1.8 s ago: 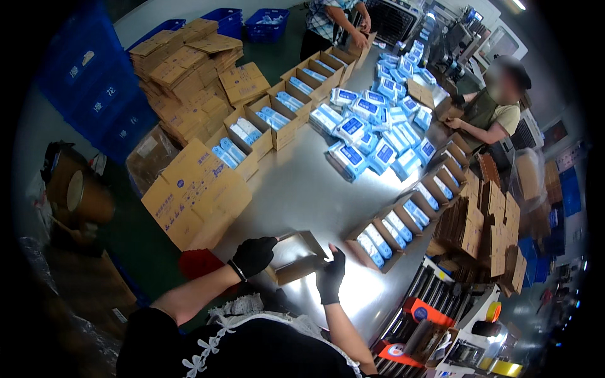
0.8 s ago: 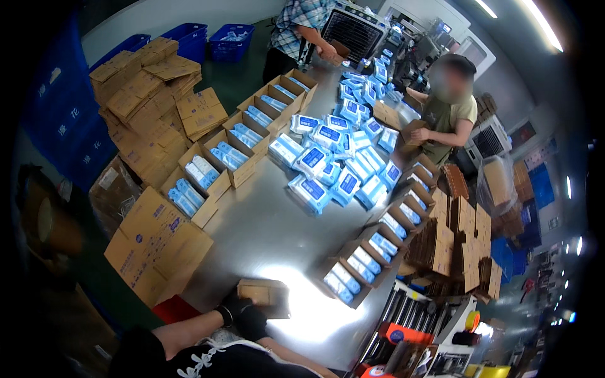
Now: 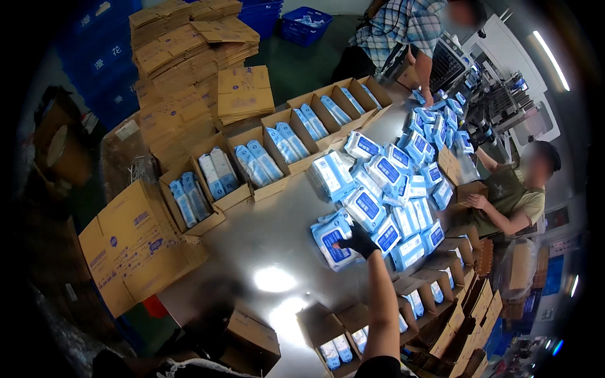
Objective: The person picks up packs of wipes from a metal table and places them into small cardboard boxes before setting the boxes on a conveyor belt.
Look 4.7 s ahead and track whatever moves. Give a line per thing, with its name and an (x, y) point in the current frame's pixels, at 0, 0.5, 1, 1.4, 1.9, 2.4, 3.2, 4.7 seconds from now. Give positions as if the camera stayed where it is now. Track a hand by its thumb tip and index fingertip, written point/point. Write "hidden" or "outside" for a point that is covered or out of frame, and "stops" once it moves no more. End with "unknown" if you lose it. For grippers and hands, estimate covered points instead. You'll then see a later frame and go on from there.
small cardboard box: (251, 340) (259, 342) (275, 361) (281, 369) outside outside hidden hidden
pair of blue wipe packs: (336, 242) (267, 356) (272, 354) (278, 354) hidden hidden hidden hidden
small cardboard box of wipes: (333, 348) (333, 348) (333, 348) (333, 348) (333, 348) (333, 348) (283, 369) outside
small cardboard box of wipes: (361, 335) (361, 335) (361, 335) (361, 335) (361, 335) (361, 335) (361, 335) (322, 369)
left hand: (234, 324)/(231, 309) (252, 334)/(258, 325) (258, 339)/(259, 332) (258, 363)/(268, 343) (289, 350)/(292, 358) (387, 320)/(406, 310) (311, 354)/(304, 343) (299, 348)/(290, 345)
right hand: (333, 245)/(337, 229) (265, 375)/(274, 356) outside (264, 359)/(272, 354) (274, 377)/(296, 373) outside (302, 369)/(309, 367) outside

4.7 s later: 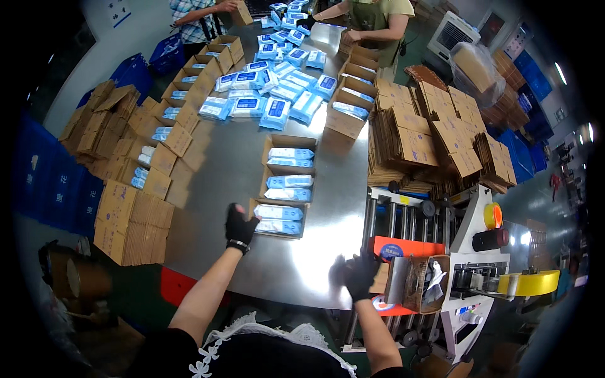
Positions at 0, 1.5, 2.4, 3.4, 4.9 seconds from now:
small cardboard box of wipes: (279, 219) (375, 277) hidden hidden hidden
small cardboard box of wipes: (288, 186) (261, 204) (339, 263) hidden hidden
small cardboard box of wipes: (290, 155) (290, 155) (290, 155) (236, 228) hidden
small cardboard box of wipes: (348, 116) (348, 116) (348, 116) (348, 116) (288, 247)
left hand: (257, 218)/(246, 218) (242, 209)/(240, 207) (289, 223)/(289, 221) (233, 234)/(219, 216) (292, 241)/(285, 234)
right hand: (341, 264)/(349, 254) (311, 250)/(325, 234) (305, 261)/(314, 252) (246, 230)/(251, 229) (297, 250)/(303, 254)

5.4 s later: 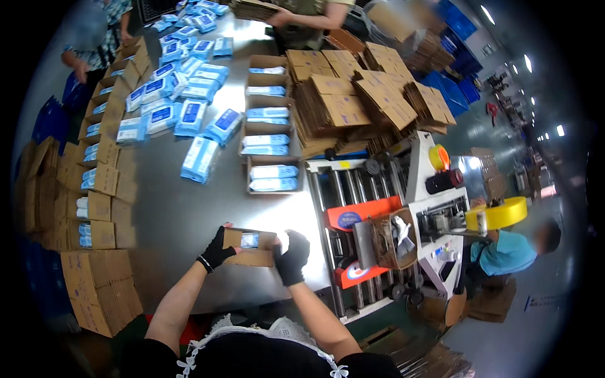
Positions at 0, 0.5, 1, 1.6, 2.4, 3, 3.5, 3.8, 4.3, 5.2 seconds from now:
small cardboard box of wipes: (251, 247) (266, 246) (344, 254) hidden hidden hidden hidden hidden hidden hidden
small cardboard box of wipes: (273, 178) (273, 178) (282, 178) (232, 242) (337, 257) hidden hidden hidden hidden hidden
small cardboard box of wipes: (266, 145) (266, 145) (266, 145) (266, 145) (278, 147) (215, 226) (230, 222) (308, 256) (348, 251) hidden
small cardboard box of wipes: (268, 115) (268, 115) (268, 115) (268, 115) (268, 115) (268, 115) (268, 115) (268, 115) (272, 130) (244, 224)
left hand: (241, 251)/(233, 225) (256, 252)/(248, 228) (263, 184)/(251, 180) (227, 260)/(216, 246) (255, 156)/(243, 155) (213, 239)/(205, 233) (226, 228)/(214, 209) (286, 256)/(288, 241) (248, 138)/(238, 130) (234, 228)/(223, 205)
right hand: (284, 238)/(292, 234) (280, 231)/(283, 224) (319, 260)/(322, 244) (233, 263)/(234, 245) (297, 269)/(298, 254) (233, 252)/(237, 222) (216, 227)/(215, 208) (281, 273)/(292, 254) (322, 264)/(332, 247) (221, 220)/(225, 205)

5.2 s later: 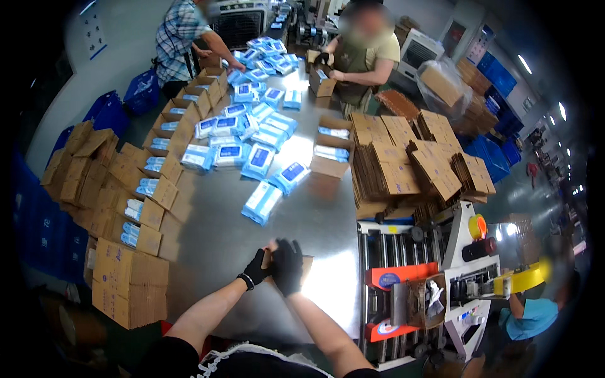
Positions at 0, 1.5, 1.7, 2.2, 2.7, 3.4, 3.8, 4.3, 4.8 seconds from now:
small cardboard box of wipes: (133, 235) (140, 245) (159, 247) (223, 250) (276, 308) (312, 310) (311, 301) (378, 304) hidden
small cardboard box of wipes: (137, 210) hidden (141, 212) (200, 232) (254, 287) (255, 284) (255, 284) (260, 283) (276, 303)
small cardboard box of wipes: (151, 187) (153, 194) (167, 194) (202, 204) (245, 254) stops
small cardboard box of wipes: (157, 165) (147, 166) (159, 166) (176, 182) (219, 233) stops
small cardboard box of wipes: (163, 145) (150, 146) (164, 147) (164, 175) (201, 212) stops
small cardboard box of wipes: (170, 126) (170, 126) (170, 128) (150, 164) (186, 192) (185, 186) stops
left hand: (276, 270)/(268, 248) (148, 153)/(153, 141) (168, 134)/(173, 123) (166, 163)/(166, 166) (212, 207)/(205, 192) (317, 313)/(306, 305) (306, 310)/(298, 290) (235, 296)/(223, 300) (269, 315)/(262, 305)
right hand: (267, 261)/(273, 248) (133, 220)/(135, 204) (145, 210)/(146, 197) (210, 233)/(200, 223) (270, 290)/(264, 268) (317, 314)/(322, 312) (320, 288)/(322, 282) (338, 300)/(347, 288) (282, 309)/(283, 305)

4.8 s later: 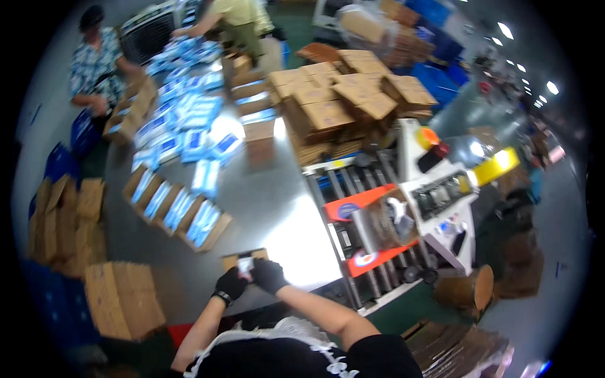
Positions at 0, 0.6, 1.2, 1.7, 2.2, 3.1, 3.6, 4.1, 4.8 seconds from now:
small cardboard box of wipes: (246, 266) (288, 259) (340, 239) hidden hidden hidden hidden hidden hidden
small cardboard box of wipes: (203, 224) (203, 224) (211, 245) (224, 263) (222, 254) (340, 237) hidden hidden hidden
small cardboard box of wipes: (179, 210) (179, 210) (179, 210) (179, 210) (179, 210) (171, 217) (196, 270) (220, 262) (345, 236)
small cardboard box of wipes: (157, 198) (157, 198) (157, 198) (157, 198) (157, 198) (157, 198) (157, 198) (157, 198) (160, 220)
left hand: (247, 282)/(239, 275) (277, 260)/(272, 251) (209, 269)/(211, 268) (223, 272)/(216, 262) (217, 262)/(205, 250) (176, 231)/(166, 232) (214, 291)/(205, 286) (216, 266)/(211, 261) (161, 235)/(143, 228)
right hand: (256, 271)/(257, 267) (265, 262)/(266, 246) (251, 258)/(248, 240) (234, 268)/(232, 261) (214, 261)/(212, 258) (312, 239)/(310, 227) (216, 295)/(209, 287) (208, 281)/(200, 265) (317, 253)/(318, 230)

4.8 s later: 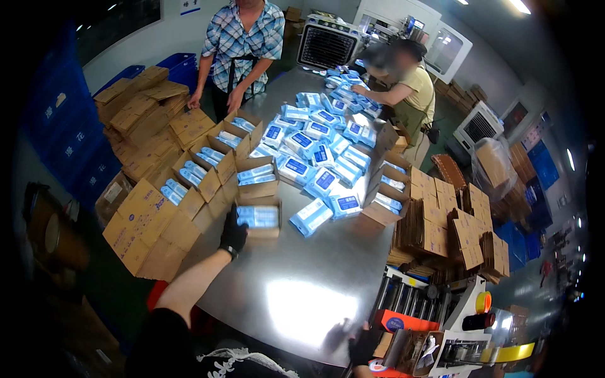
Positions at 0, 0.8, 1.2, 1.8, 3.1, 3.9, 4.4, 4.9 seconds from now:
small cardboard box of wipes: (385, 206) (385, 206) (385, 206) (385, 206) (385, 206) (385, 206) (382, 208) (346, 283)
small cardboard box of wipes: (392, 183) (392, 183) (392, 183) (392, 183) (392, 183) (392, 183) (392, 185) (363, 256)
small cardboard box of wipes: (395, 166) (395, 166) (395, 166) (395, 166) (395, 166) (395, 166) (397, 168) (372, 230)
small cardboard box of wipes: (258, 217) (251, 274) (344, 328) hidden hidden hidden hidden hidden
small cardboard box of wipes: (256, 175) (256, 175) (256, 175) (249, 178) (324, 330) hidden hidden hidden
left hand: (245, 226)/(233, 206) (248, 283)/(244, 259) (314, 337)/(321, 326) (238, 187)/(227, 170) (304, 332)/(316, 320) (353, 214)/(361, 195) (387, 174)/(387, 173) (354, 242)/(352, 243)
right hand: (349, 340)/(366, 325) (247, 267)/(254, 251) (313, 326)/(331, 311) (334, 348)/(340, 339) (294, 325)/(305, 310) (377, 243)/(388, 226) (387, 192)/(388, 192) (348, 269)/(350, 272)

